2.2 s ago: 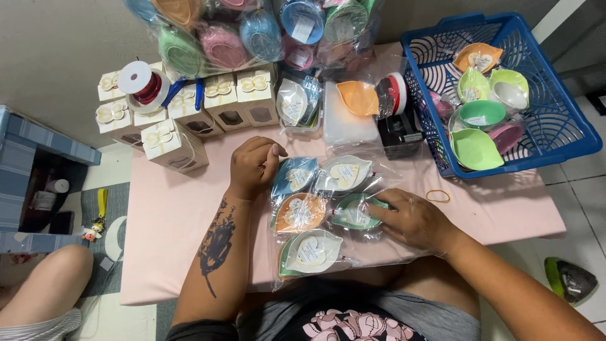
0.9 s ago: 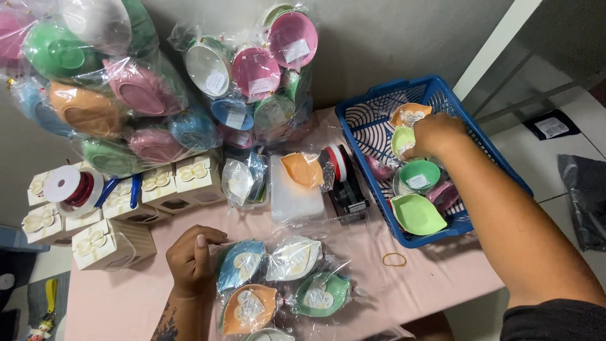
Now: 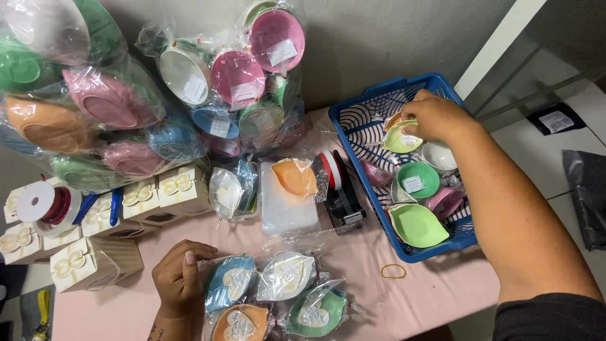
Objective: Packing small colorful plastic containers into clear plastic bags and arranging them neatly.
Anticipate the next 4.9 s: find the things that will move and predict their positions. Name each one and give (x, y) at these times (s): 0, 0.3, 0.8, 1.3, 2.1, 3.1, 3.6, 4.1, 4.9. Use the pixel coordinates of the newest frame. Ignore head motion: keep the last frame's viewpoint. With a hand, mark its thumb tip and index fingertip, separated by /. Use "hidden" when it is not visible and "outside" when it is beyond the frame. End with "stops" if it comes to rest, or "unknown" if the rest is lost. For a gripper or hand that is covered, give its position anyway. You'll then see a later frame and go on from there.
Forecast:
wrapped lime green leaf dish: (401, 137) (391, 146) (399, 145) (347, 280) outside (384, 284) (349, 291) (326, 308) (326, 292)
wrapped orange leaf dish: (394, 121) (392, 128) (386, 171) (311, 307) hidden hidden hidden hidden hidden
left hand: (190, 252)/(214, 259) (190, 251)/(213, 258) (190, 254)/(215, 259) outside/(280, 325) outside/(298, 326) (166, 335)/(181, 323) (190, 322)/(207, 307) (196, 324)/(213, 306) (306, 330)/(301, 277)
right hand: (404, 131)/(403, 119) (399, 145)/(386, 112) (408, 153)/(405, 124) (344, 295)/(353, 273) outside (391, 315)/(390, 289) (358, 322)/(350, 294) (342, 337)/(328, 309) (333, 318)/(331, 288)

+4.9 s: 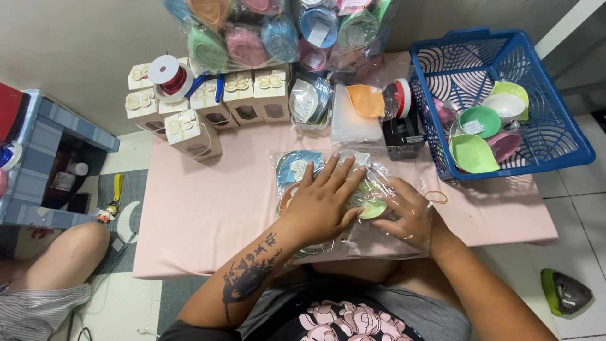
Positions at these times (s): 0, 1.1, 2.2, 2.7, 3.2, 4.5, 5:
wrapped lime green leaf dish: (369, 204) (366, 204) (360, 200) stops
right hand: (373, 222)/(377, 197) (381, 217)/(381, 193) (371, 210)/(373, 193) (370, 212)/(369, 193) (366, 223)/(370, 194) (399, 212)/(389, 185) (542, 108)/(531, 100)

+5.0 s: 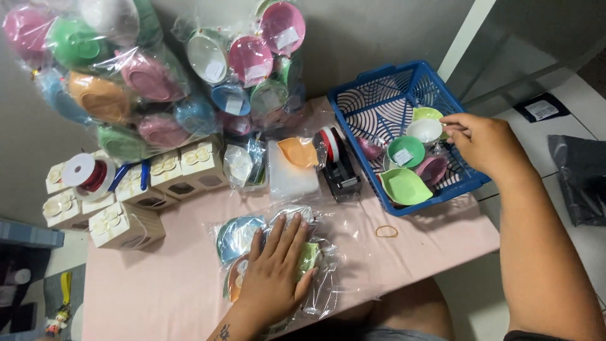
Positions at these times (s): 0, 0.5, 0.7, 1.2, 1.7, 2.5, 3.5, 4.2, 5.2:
large clear bag of leaf dishes: (276, 268) (276, 268) (276, 268) (276, 268) (276, 268) (276, 268) (280, 264) (280, 258) (284, 253)
wrapped lime green leaf dish: (429, 116) (419, 114) (418, 123) (429, 93) (421, 183) (357, 258) (333, 278) (332, 283) (322, 291)
left hand: (315, 269)/(305, 224) (316, 270)/(307, 221) (317, 269)/(306, 220) (315, 268)/(308, 221) (315, 266)/(305, 223) (301, 261)/(303, 223) (306, 324)/(307, 311) (274, 322)/(272, 303) (274, 322)/(272, 299)
right hand: (452, 132)/(442, 125) (440, 114)/(410, 102) (422, 118)/(410, 107) (445, 82)/(456, 81) (448, 173)/(458, 182) (376, 247)/(383, 254) (353, 273)/(347, 262) (366, 275)/(362, 275) (346, 279)/(332, 277)

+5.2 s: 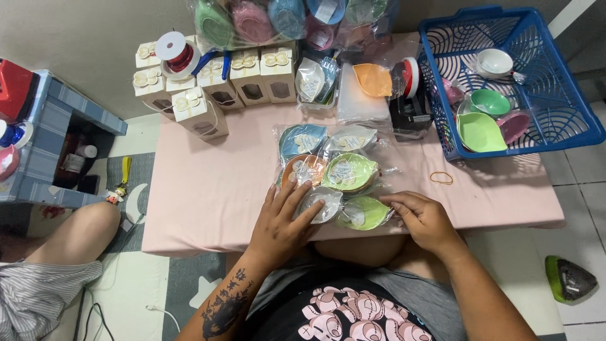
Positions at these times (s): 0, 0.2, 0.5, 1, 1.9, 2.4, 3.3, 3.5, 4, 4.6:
wrapped green round bowl: (490, 102) (490, 102) (490, 102) (490, 102) (483, 101) (511, 83) (519, 91) stops
wrapped white leaf dish: hidden hidden hidden hidden (484, 91) (484, 91) (481, 92) (472, 100) (552, 49) (476, 198)
left hand: (318, 224)/(324, 203) (317, 226)/(324, 203) (317, 225)/(324, 203) (341, 233)/(338, 198) (271, 116)/(280, 117) (276, 121)/(281, 120) (277, 119)/(283, 118) (278, 118)/(283, 117) (283, 120)/(291, 117) (340, 227)/(350, 205)
right hand: (394, 205)/(380, 201) (397, 205)/(381, 200) (395, 211)/(377, 205) (396, 215)/(376, 205) (474, 119)/(471, 85) (515, 77)/(530, 55) (484, 107)/(485, 88) (477, 108)/(478, 95) (563, 67)/(566, 41) (492, 204)/(486, 180)

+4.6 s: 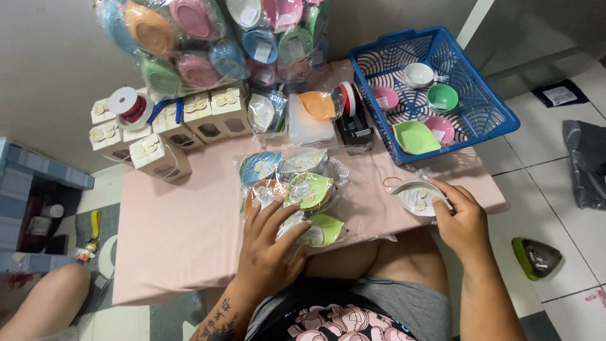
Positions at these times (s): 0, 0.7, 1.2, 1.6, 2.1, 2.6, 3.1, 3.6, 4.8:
large clear bag of leaf dishes: (295, 199) (294, 198) (295, 199) (294, 200) (295, 201) (293, 202) (294, 202) (296, 202) (236, 193)
wrapped lime green leaf dish: (308, 190) (308, 190) (308, 190) (308, 190) (308, 190) (308, 190) (308, 190) (309, 194) (243, 183)
wrapped white leaf dish: (419, 199) (356, 217) (336, 229) (324, 231) (321, 233) (318, 234) (314, 235) (316, 233) (258, 217)
left hand: (304, 247)/(308, 224) (311, 247)/(315, 225) (311, 245)/(314, 224) (313, 248)/(315, 224) (317, 248)/(314, 225) (317, 245)/(313, 225) (284, 238)/(271, 211) (261, 215)/(241, 188) (236, 199)/(221, 174)
right hand: (439, 201)/(430, 180) (376, 211)/(366, 192) (356, 222)/(346, 207) (352, 213)/(344, 216) (346, 223)/(333, 216) (338, 229)/(329, 219) (361, 212)/(357, 209) (345, 184)/(348, 158) (298, 161)/(292, 151)

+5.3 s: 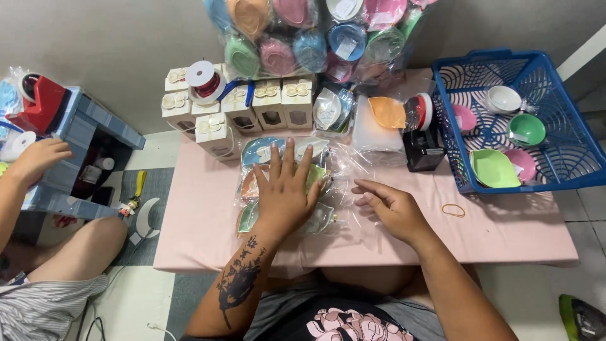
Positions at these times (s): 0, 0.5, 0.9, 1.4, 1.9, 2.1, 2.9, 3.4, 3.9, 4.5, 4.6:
pack of small clear plastic bags: (377, 131) (377, 131) (377, 131) (377, 131) (375, 123) (380, 120) (401, 200) (397, 194) stops
small clear plastic bag: hidden hidden (388, 96) (330, 107) (310, 201) (309, 205) (298, 125) (314, 133) (310, 137) (303, 132) (304, 126)
unwrapped orange leaf dish: (387, 112) (387, 112) (387, 112) (387, 112) (387, 112) (387, 112) (387, 112) (378, 120) (377, 124) (394, 142) (397, 152)
left hand: (320, 180)/(310, 149) (342, 167)/(332, 134) (373, 119)/(378, 87) (325, 122)/(313, 91) (314, 202)/(314, 186) (310, 206)/(311, 197) (322, 127)/(327, 119) (328, 134)/(337, 122) (320, 137)/(330, 124) (308, 132)/(319, 122) (313, 133)/(323, 122)
right hand: (366, 194)/(355, 181) (411, 133)/(419, 118) (426, 100)/(424, 100) (399, 156)/(390, 126) (396, 130)/(384, 134) (405, 126)/(399, 124) (436, 239)/(412, 216) (386, 132)/(388, 134) (381, 132)/(386, 101) (403, 130)/(391, 119) (408, 141)/(397, 128)

